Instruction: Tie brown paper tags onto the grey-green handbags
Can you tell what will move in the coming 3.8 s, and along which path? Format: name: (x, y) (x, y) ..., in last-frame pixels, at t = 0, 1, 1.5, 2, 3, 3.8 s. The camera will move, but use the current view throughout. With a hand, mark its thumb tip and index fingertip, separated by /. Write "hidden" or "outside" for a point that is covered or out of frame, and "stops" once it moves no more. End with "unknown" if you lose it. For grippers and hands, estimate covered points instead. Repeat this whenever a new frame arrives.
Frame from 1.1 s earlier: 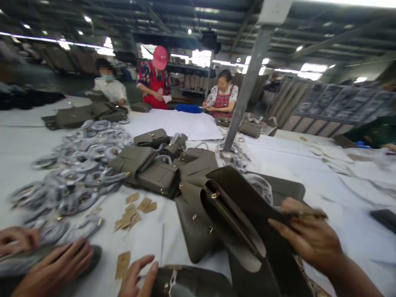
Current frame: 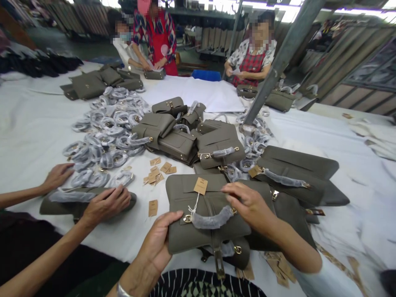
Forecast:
grey-green handbag with tag: (204, 213) (214, 214) (214, 212) (214, 212) (213, 207) (216, 201)
left hand: (184, 214)/(185, 212) (199, 212)/(198, 207) (200, 212)/(201, 208) (206, 213)/(205, 200) (205, 209)/(203, 195) (204, 196)/(204, 190)
right hand: (228, 196)/(221, 192) (208, 200)/(207, 201) (228, 197)/(221, 200) (224, 195)/(222, 202) (222, 204)/(217, 207) (214, 185)/(213, 184)

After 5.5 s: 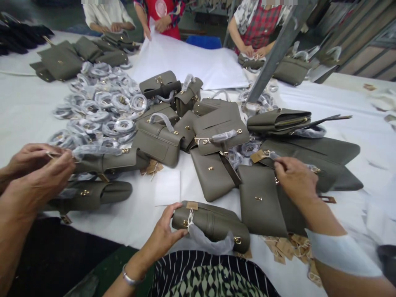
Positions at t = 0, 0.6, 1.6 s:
grey-green handbag with tag: (212, 225) (210, 231) (199, 229)
left hand: (187, 228)/(181, 206) (185, 231)/(178, 213) (184, 239)/(180, 215)

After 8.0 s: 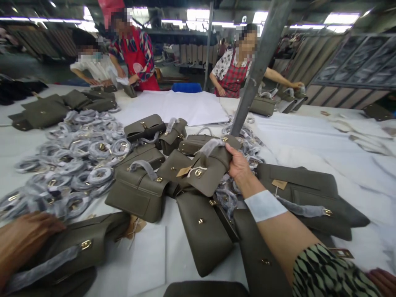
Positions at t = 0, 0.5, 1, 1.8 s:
grey-green handbag with tag: (207, 290) outside outside (237, 287)
grey-green handbag with tag: (209, 168) (265, 165) (259, 178) (259, 178)
right hand: (225, 145)/(225, 144) (288, 159)/(294, 148) outside outside/(269, 268)

